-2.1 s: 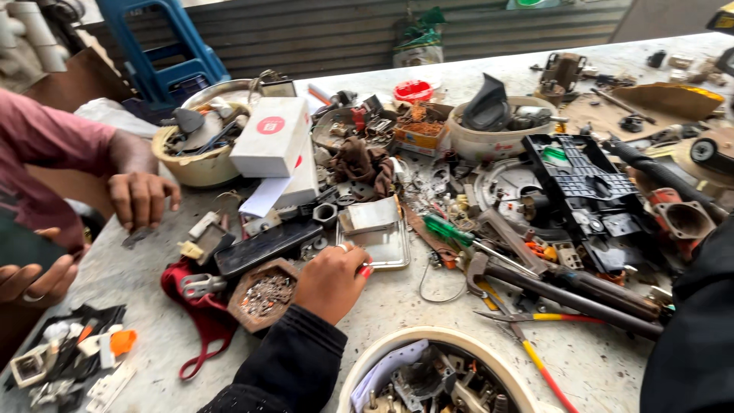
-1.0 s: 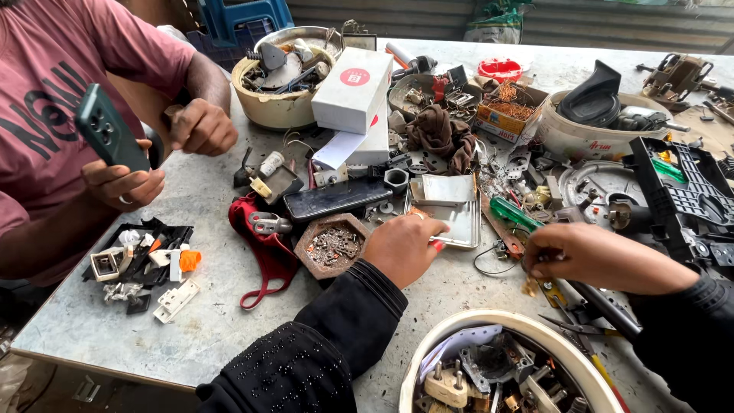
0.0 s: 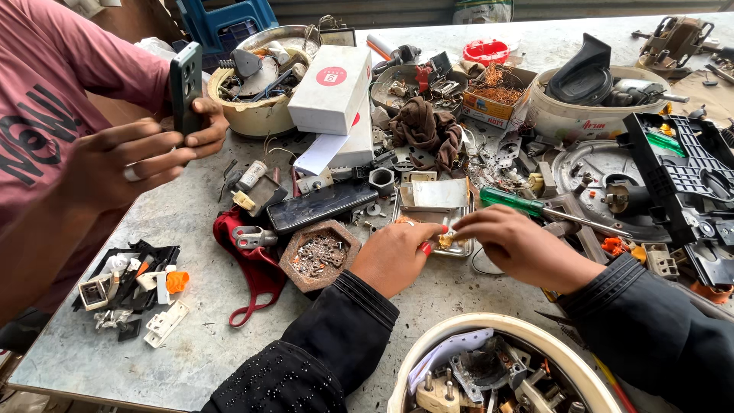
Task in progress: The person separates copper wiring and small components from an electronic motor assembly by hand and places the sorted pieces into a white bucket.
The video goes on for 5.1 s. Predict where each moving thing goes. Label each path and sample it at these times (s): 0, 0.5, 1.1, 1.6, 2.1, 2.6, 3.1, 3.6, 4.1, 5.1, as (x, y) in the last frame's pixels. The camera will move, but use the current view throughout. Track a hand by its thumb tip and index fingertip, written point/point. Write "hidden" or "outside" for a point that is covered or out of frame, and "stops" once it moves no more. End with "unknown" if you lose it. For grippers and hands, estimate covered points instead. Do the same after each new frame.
small brass contact piece: (446, 240) (431, 195) (431, 195) (431, 195) (431, 195) (431, 195) (431, 195) (435, 197) (441, 192) (441, 192)
ball of copper wire: (406, 220) (406, 220) (406, 220) (406, 220) (406, 220) (406, 220) (406, 220) (406, 220) (406, 220) (402, 241)
left hand: (423, 248)/(441, 225) (423, 248)/(439, 228) (402, 216)/(413, 198) (401, 223)/(411, 199) (400, 218)/(405, 193) (388, 239)/(383, 234) (384, 246)/(383, 242) (391, 249)/(387, 240) (398, 231)/(403, 224) (418, 249)/(424, 224)
right hand: (484, 243)/(452, 236) (532, 263)/(514, 238) (436, 232)/(429, 219) (457, 247)/(463, 230) (457, 251)/(466, 239) (468, 253)/(477, 238) (475, 252)/(481, 238) (441, 205)/(448, 195) (511, 288)/(489, 268) (444, 217)/(451, 210)

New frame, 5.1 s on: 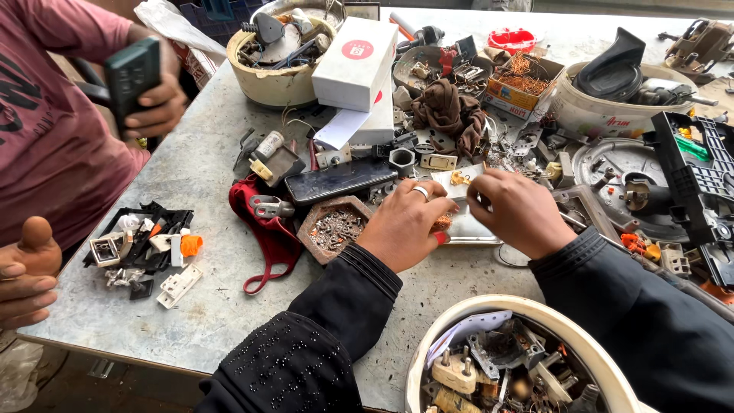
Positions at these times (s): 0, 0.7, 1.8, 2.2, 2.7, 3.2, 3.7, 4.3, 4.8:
cream three-pin plug: (454, 373) (454, 373) (454, 373) (475, 364) (487, 364) (430, 301) (419, 278) stops
left hand: (443, 233)/(451, 208) (462, 248)/(468, 235) (450, 293)/(462, 277) (472, 392)/(484, 358) (482, 386)/(482, 360) (420, 313)/(413, 284) (414, 313)/(409, 292) (462, 373)/(463, 347) (466, 391)/(471, 367)
right hand: (470, 202)/(477, 197) (551, 296)/(527, 274) (567, 374)/(541, 350) (552, 357)/(528, 334) (556, 374)/(528, 340) (510, 358)/(474, 289) outside outside outside

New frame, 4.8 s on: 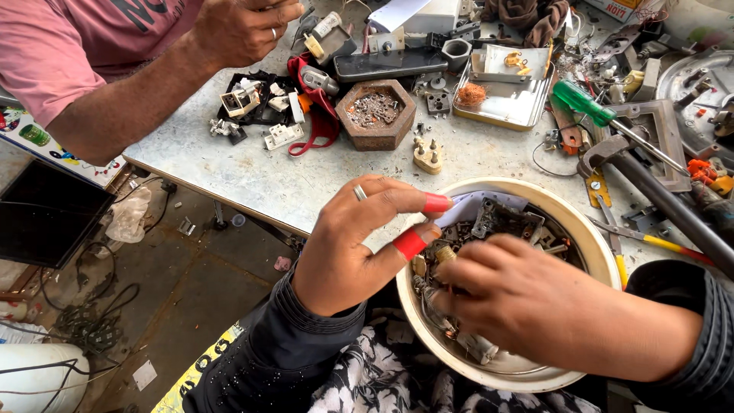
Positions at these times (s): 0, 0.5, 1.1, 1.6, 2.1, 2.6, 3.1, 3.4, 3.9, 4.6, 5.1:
left hand: (432, 231)/(438, 204) (419, 261)/(444, 244) (440, 306)/(442, 298) (481, 282)/(493, 249) (499, 294)/(508, 282) (429, 210)/(447, 177) (484, 298)/(503, 275) (473, 258)/(488, 235) (476, 264)/(480, 225) (489, 290)/(494, 250) (484, 294)/(500, 249)
right hand: (475, 331)/(442, 300) (559, 280)/(562, 253) (539, 314)/(516, 240) (590, 288)/(539, 249) (568, 288)/(535, 257) (547, 319)/(522, 300) (537, 310)/(530, 293) (528, 337)/(513, 323) (532, 312)/(537, 283) (526, 316)/(522, 300) (501, 317)/(472, 281)

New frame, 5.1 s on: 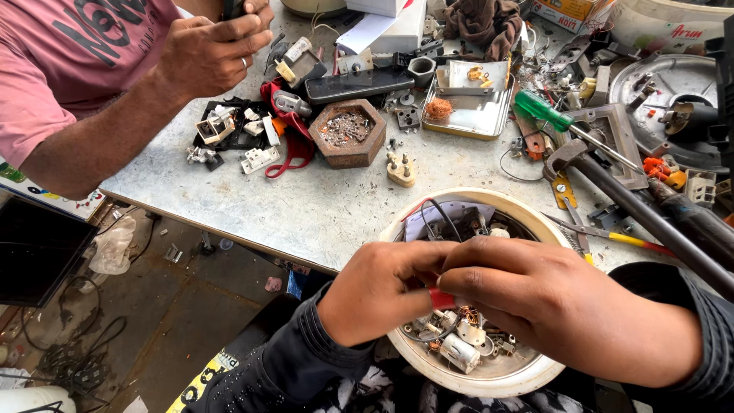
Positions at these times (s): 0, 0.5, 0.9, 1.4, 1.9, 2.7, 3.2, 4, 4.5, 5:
white plug with black cord: (498, 234) (498, 234) (498, 234) hidden hidden hidden (517, 257) (522, 251) (518, 249) (517, 255)
small copper coil component: hidden hidden hidden (464, 270) (458, 261) (462, 249) (439, 241) (449, 251) (453, 254) (455, 252)
left hand: (457, 298)/(470, 253) (433, 353)/(427, 343) (446, 331)/(439, 318) (438, 285)/(437, 266) (447, 264)/(443, 246) (456, 272)/(437, 228) (437, 256)/(435, 231) (452, 270)/(436, 243) (456, 272)/(438, 248) (452, 271)/(445, 239)
right hand: (477, 320)/(445, 286) (496, 332)/(469, 320) (487, 322)/(465, 309) (512, 290)/(483, 262) (480, 286)/(477, 267) (489, 240)/(465, 228) (493, 273)/(483, 242) (475, 263)/(472, 249) (478, 264)/(476, 248) (479, 264)/(472, 242)

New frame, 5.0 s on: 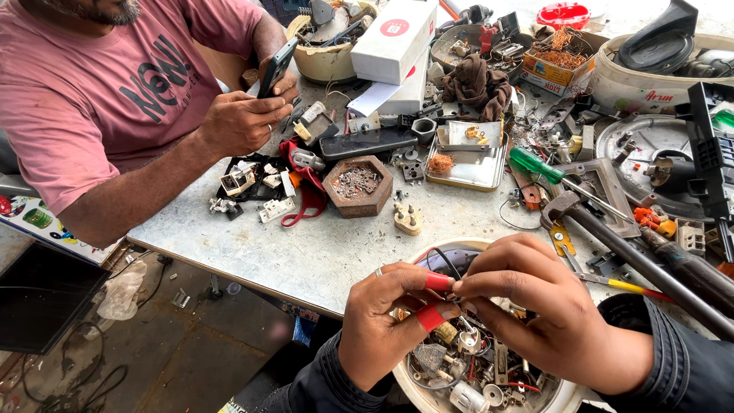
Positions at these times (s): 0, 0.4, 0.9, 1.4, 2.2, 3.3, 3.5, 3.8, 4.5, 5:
white plug with black cord: (502, 298) (501, 302) (503, 296) (500, 298) (498, 302) (505, 290) (506, 294) (508, 300) (512, 316) (510, 306)
left hand: (450, 314)/(443, 284) (451, 316)/(442, 289) (454, 321)/(446, 294) (456, 324)/(444, 299) (451, 316)/(433, 291) (441, 303)/(440, 283) (444, 308)/(445, 289) (446, 316)/(449, 296) (434, 301)/(424, 255) (442, 170)/(451, 151)
right hand: (473, 307)/(465, 287) (469, 312)/(469, 294) (472, 309)/(467, 295) (480, 314)/(483, 312) (464, 327)/(455, 295) (467, 301)/(466, 289) (477, 311)/(469, 298) (474, 304)/(470, 288) (466, 320)/(455, 301) (458, 320)/(445, 305)

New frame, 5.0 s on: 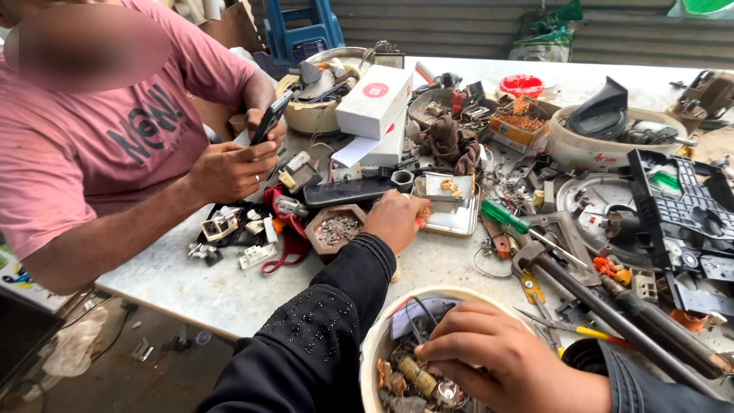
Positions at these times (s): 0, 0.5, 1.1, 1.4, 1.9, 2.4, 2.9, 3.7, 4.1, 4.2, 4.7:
ball of copper wire: (423, 212) (417, 206) (429, 309) (426, 318) (419, 323) (426, 328) (429, 329) (420, 327) (424, 331) (422, 329) (420, 325)
small copper coil component: (429, 351) (430, 345) (436, 336) (441, 335) hidden hidden hidden hidden hidden hidden hidden
left hand: (419, 218)/(427, 200) (414, 203)/(416, 191) (413, 319)/(420, 275) (419, 338)/(419, 284) (421, 346)/(413, 298) (428, 353)/(418, 305) (435, 360)/(420, 316) (418, 339)/(415, 313) (424, 345)/(423, 309) (425, 350)/(424, 310) (414, 339)/(415, 309)
right hand: (435, 371)/(423, 357) (443, 357)/(433, 339) (450, 350)/(444, 330) (448, 347)/(452, 330) (445, 355)/(447, 340) (450, 351)/(458, 333) (448, 353)/(461, 334) (445, 346)/(436, 321) (445, 361)/(443, 347) (445, 364)/(439, 347) (439, 356)/(442, 320)

